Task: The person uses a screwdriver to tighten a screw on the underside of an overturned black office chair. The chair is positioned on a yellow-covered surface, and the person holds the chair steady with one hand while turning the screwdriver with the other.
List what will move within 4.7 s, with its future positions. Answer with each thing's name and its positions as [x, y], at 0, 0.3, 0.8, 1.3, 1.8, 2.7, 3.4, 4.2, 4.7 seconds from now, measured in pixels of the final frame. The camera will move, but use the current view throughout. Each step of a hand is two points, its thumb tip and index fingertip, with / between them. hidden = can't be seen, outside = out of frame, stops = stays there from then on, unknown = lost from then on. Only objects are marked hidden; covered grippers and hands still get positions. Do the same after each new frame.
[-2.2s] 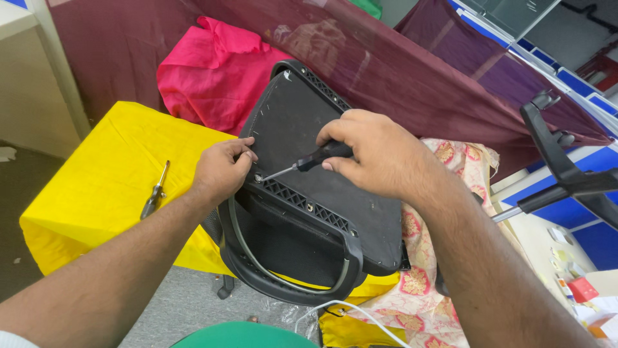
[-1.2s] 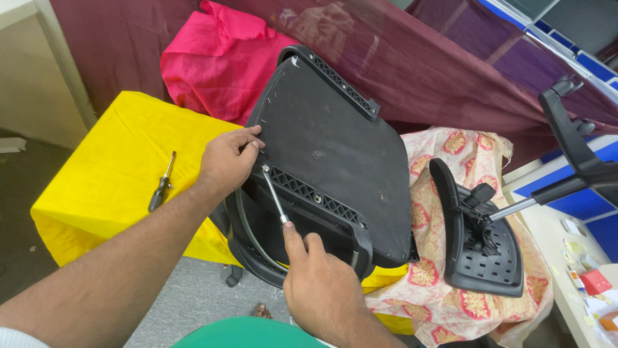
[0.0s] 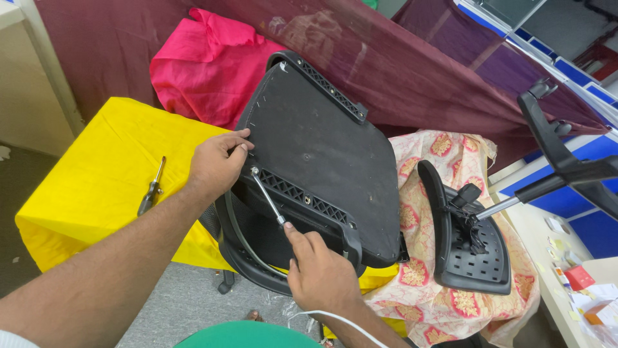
large black-handled screwdriver: [280, 218] [304, 223] [325, 169] [308, 134] [300, 137] [294, 135] stops
right hand: [294, 266]/[292, 228] [309, 250]/[314, 221] [340, 167]/[361, 143] [316, 116]/[346, 88] [301, 121]/[328, 91] [300, 119]/[309, 74] [291, 103]/[311, 79] [296, 104]/[315, 79] [288, 91]/[315, 100]

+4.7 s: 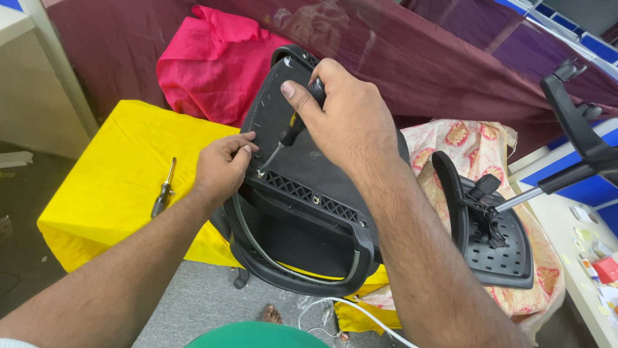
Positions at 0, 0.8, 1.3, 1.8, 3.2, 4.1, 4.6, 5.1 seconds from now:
large black-handled screwdriver: [292, 131] [302, 143] [309, 141] [307, 144] [305, 139] [306, 135] [300, 132] [301, 132]
left hand: [247, 149]/[255, 148] [246, 146]/[253, 140] [254, 152]/[256, 150] [260, 192]/[260, 147] [260, 195]/[262, 151] [267, 185]/[263, 164] [265, 174]/[263, 168] [258, 169]/[262, 163]
right hand: [288, 89]/[317, 97] [314, 149]/[309, 130] [318, 122]/[338, 120] [315, 121]/[337, 121] [321, 145]/[308, 125] [320, 108]/[333, 87] [300, 95]/[323, 95] [302, 97]/[327, 95]

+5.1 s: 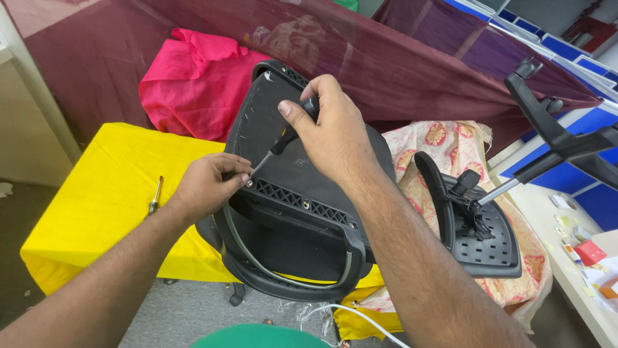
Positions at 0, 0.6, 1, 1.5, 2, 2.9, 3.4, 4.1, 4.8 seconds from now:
left hand: [245, 178]/[249, 172] [242, 175]/[248, 172] [244, 176]/[249, 173] [246, 176]/[252, 174] [253, 181]/[258, 171] stops
right hand: [283, 106]/[306, 102] [288, 101]/[309, 101] [287, 104]/[309, 100] [284, 120]/[301, 107] [289, 132]/[285, 110] [280, 107]/[294, 88] [293, 116]/[310, 83] [309, 110]/[319, 86] [297, 107]/[302, 93]

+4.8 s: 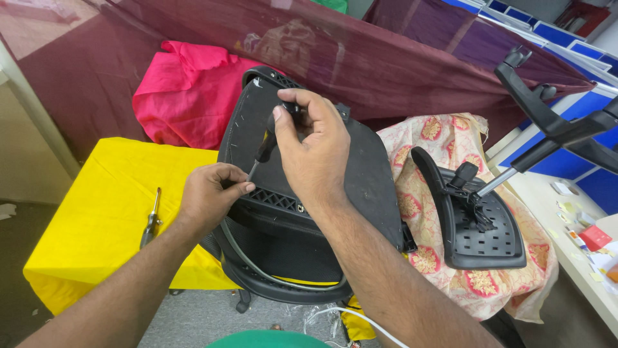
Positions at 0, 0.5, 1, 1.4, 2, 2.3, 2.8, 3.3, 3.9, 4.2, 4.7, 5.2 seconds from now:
right hand: [279, 110]/[283, 96] [267, 110]/[278, 104] [284, 114]/[284, 100] [282, 108]/[288, 107] [276, 109]/[294, 103] [285, 113]/[292, 100] [281, 105]/[292, 108] [272, 117]/[282, 102] [277, 112]/[284, 99] [279, 102]/[285, 101] [278, 107]/[295, 98] [284, 111]/[295, 84]

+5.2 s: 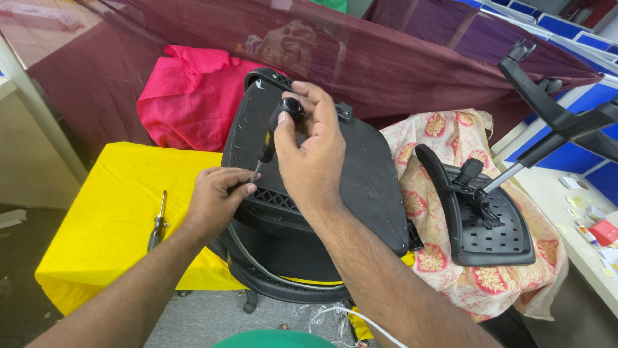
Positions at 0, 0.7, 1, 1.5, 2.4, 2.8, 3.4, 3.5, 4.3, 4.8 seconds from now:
right hand: [285, 112]/[295, 85] [281, 115]/[288, 91] [268, 110]/[279, 102] [284, 110]/[285, 94] [270, 117]/[282, 107] [270, 121]/[283, 106] [268, 114]/[275, 92] [267, 108]/[277, 95] [282, 111]/[292, 86] [283, 111]/[290, 96]

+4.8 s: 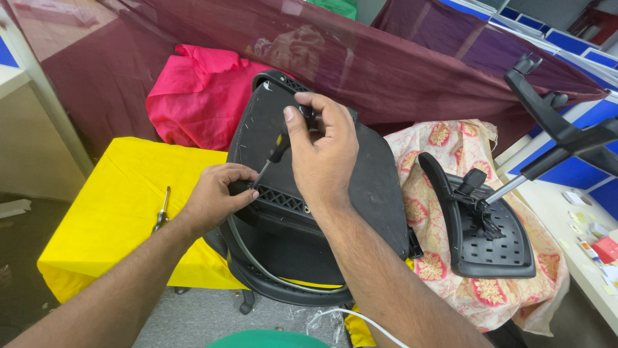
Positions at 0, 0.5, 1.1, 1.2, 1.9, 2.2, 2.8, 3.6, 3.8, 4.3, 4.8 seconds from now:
large black-handled screwdriver: [280, 146] [279, 148] [280, 146] [283, 145] [280, 147] [281, 148] [294, 158] [294, 155] [291, 156] stops
right hand: [290, 114]/[297, 100] [288, 115]/[295, 101] [291, 110]/[297, 101] [303, 115]/[316, 90] [293, 119]/[299, 99] [295, 114]/[302, 91] [292, 142]/[309, 111] [296, 126]/[312, 110] [296, 127]/[310, 113] [295, 130]/[310, 112] [295, 127]/[303, 109]

